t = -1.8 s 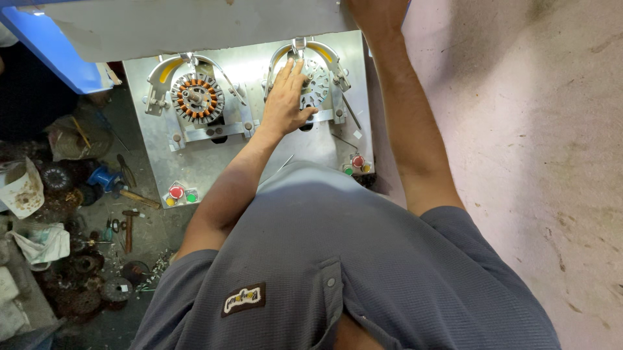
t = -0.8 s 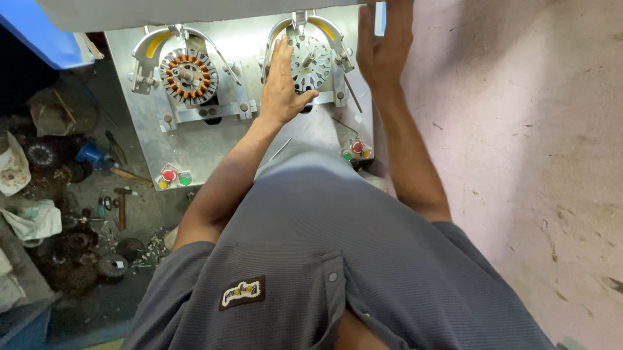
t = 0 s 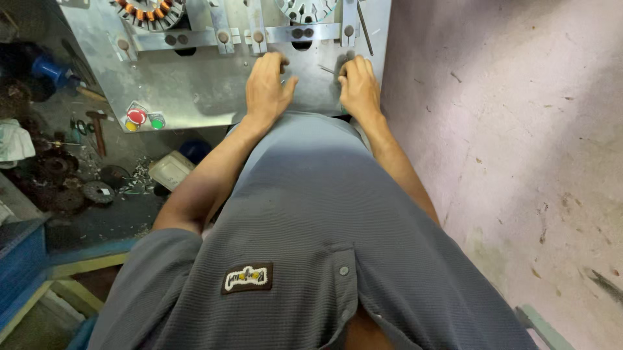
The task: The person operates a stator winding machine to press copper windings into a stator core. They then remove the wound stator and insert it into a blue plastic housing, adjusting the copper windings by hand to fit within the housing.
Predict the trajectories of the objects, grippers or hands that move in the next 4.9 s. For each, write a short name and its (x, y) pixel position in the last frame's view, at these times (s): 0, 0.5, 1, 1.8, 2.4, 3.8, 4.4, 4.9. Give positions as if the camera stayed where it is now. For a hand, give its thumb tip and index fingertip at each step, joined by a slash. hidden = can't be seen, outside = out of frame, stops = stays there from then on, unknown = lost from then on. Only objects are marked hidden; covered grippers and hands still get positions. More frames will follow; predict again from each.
unwound grey stator core with shaft: (307, 4) (307, 4) (307, 4) (307, 4) (307, 4) (307, 4) outside (287, 104)
small silver hex key: (279, 106) (289, 99) (315, 78) (309, 59) (316, 52) (283, 94) hidden hidden
left hand: (297, 79)/(285, 60) (294, 75)/(290, 77) (307, 43)/(306, 21) (313, 37)/(314, 29) (308, 38)/(308, 26) (294, 58)/(294, 42) (241, 104)/(235, 95) (248, 104)/(234, 92)
right hand: (339, 80)/(343, 76) (296, 106)/(301, 90) (333, 57)/(329, 57) (333, 50)/(328, 64) (339, 43)/(335, 61) (297, 84)/(310, 71) outside (312, 139)/(303, 123)

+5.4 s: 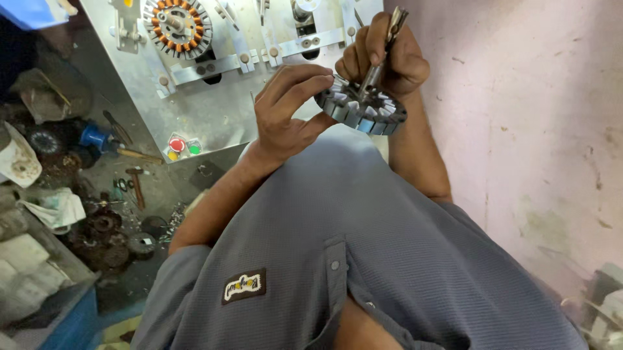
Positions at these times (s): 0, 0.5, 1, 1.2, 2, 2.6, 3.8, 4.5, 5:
unwound grey stator core with shaft: (361, 103) (381, 112) (394, 107) (389, 105) (389, 99) (388, 98) outside outside (335, 4)
left hand: (348, 107)/(333, 76) (346, 115)/(359, 101) (376, 139)/(379, 98) (371, 145)/(379, 104) (372, 135)/(374, 107) (369, 135)/(371, 107) (330, 33)/outside (325, 28)/outside (332, 39)/outside
right hand: (405, 51)/(381, 59) (428, 64)/(398, 76) (437, 57)/(409, 70) (427, 51)/(402, 68) (422, 50)/(393, 70) (417, 50)/(390, 69) (332, 16)/(337, 4) (330, 28)/(336, 13) (342, 22)/outside

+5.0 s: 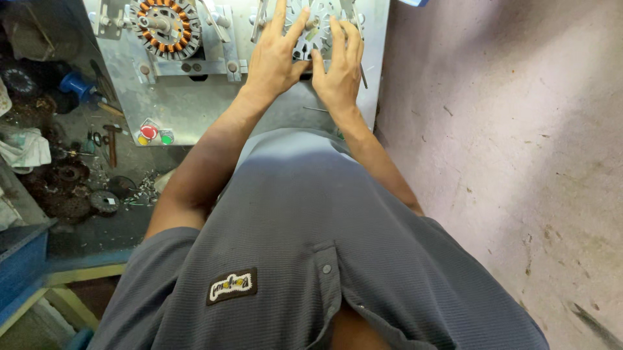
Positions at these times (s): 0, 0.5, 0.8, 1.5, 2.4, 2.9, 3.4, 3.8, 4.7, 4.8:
unwound grey stator core with shaft: (310, 32) (313, 29) (311, 28) (278, 32) stops
small silver hex key: hidden hidden hidden hidden (273, 110) (299, 99) (287, 90) (277, 88) (285, 83) (285, 81)
left hand: (306, 62)/(306, 9) (305, 64)/(313, 9) (306, 64)/(310, 6) (289, 82)/(274, 43) (276, 95)/(274, 101) (295, 62)/(294, 55) (287, 56)/(284, 45) (289, 55)/(286, 49) (280, 62)/(278, 49) (269, 64)/(259, 51)
right hand: (316, 51)/(332, 18) (314, 54)/(332, 24) (314, 53)/(331, 23) (309, 80)/(322, 60) (281, 110)/(287, 105) (313, 99)/(319, 96) (293, 97)/(300, 89) (288, 96)/(290, 88) (301, 87)/(301, 81) (306, 84)/(304, 77)

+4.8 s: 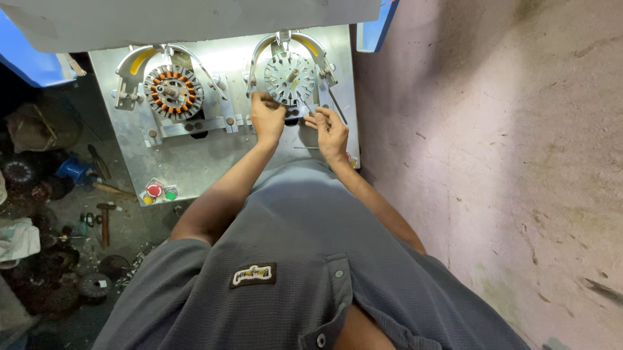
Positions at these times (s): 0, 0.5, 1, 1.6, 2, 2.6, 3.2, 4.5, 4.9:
small silver hex key: (307, 108) (312, 112) (311, 110) (311, 109) (311, 108) (311, 108) (310, 108) (296, 119) (296, 118)
left hand: (283, 105)/(274, 96) (318, 96)/(276, 48) (313, 97)/(281, 49) (313, 96)/(281, 47) (313, 96)/(283, 47) (311, 96)/(284, 45) (313, 96)/(284, 43) (285, 91)/(288, 90) (289, 91)/(292, 90)
right hand: (318, 114)/(315, 110) (326, 107)/(315, 112) (324, 108)/(314, 117) (323, 108)/(314, 117) (323, 107)/(314, 117) (323, 106)/(314, 117) (323, 104)/(315, 115) (303, 118)/(302, 126) (299, 120)/(300, 127)

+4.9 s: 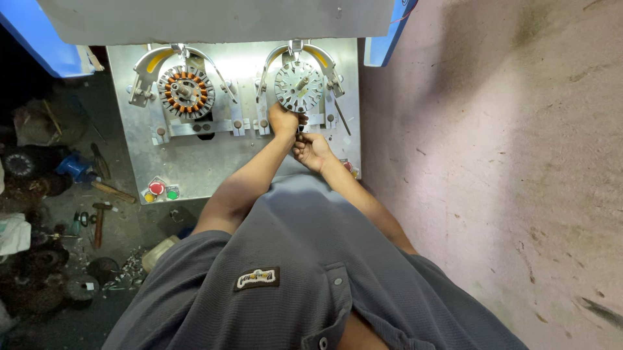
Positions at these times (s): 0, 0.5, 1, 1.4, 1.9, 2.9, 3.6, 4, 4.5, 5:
unwound grey stator core with shaft: (299, 87) (299, 87) (299, 87) (299, 87) (299, 87) (314, 83) stops
small silver hex key: (299, 131) (297, 132) (298, 134) (299, 133) (301, 137) (300, 155) stops
left hand: (293, 104)/(296, 104) (294, 106)/(299, 103) (296, 103)/(302, 104) (297, 104)/(302, 105) (308, 109)/(288, 88) (325, 108)/(285, 69) (326, 107)/(287, 68) (327, 107)/(288, 69) (323, 109)/(283, 71) (320, 114)/(283, 75)
right hand: (301, 132)/(302, 139) (301, 130)/(302, 137) (301, 132)/(299, 137) (300, 131)/(300, 135) (305, 135)/(301, 144) (305, 95)/(313, 85) (302, 91)/(309, 77) (300, 91)/(307, 75) (316, 139)/(318, 122) (346, 162)/(357, 158)

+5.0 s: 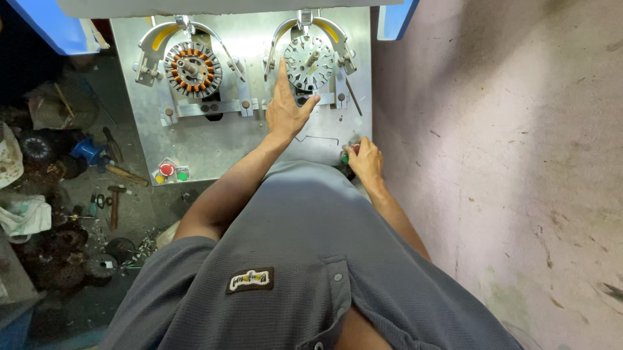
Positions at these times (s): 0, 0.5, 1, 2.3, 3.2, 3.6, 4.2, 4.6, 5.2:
left hand: (319, 99)/(278, 58) (318, 97)/(282, 59) (320, 93)/(283, 58) (321, 81)/(280, 50) stops
right hand: (347, 150)/(359, 145) (347, 157)/(364, 144) (349, 155)/(355, 154) (315, 91)/(323, 79) (298, 85)/(305, 69) stops

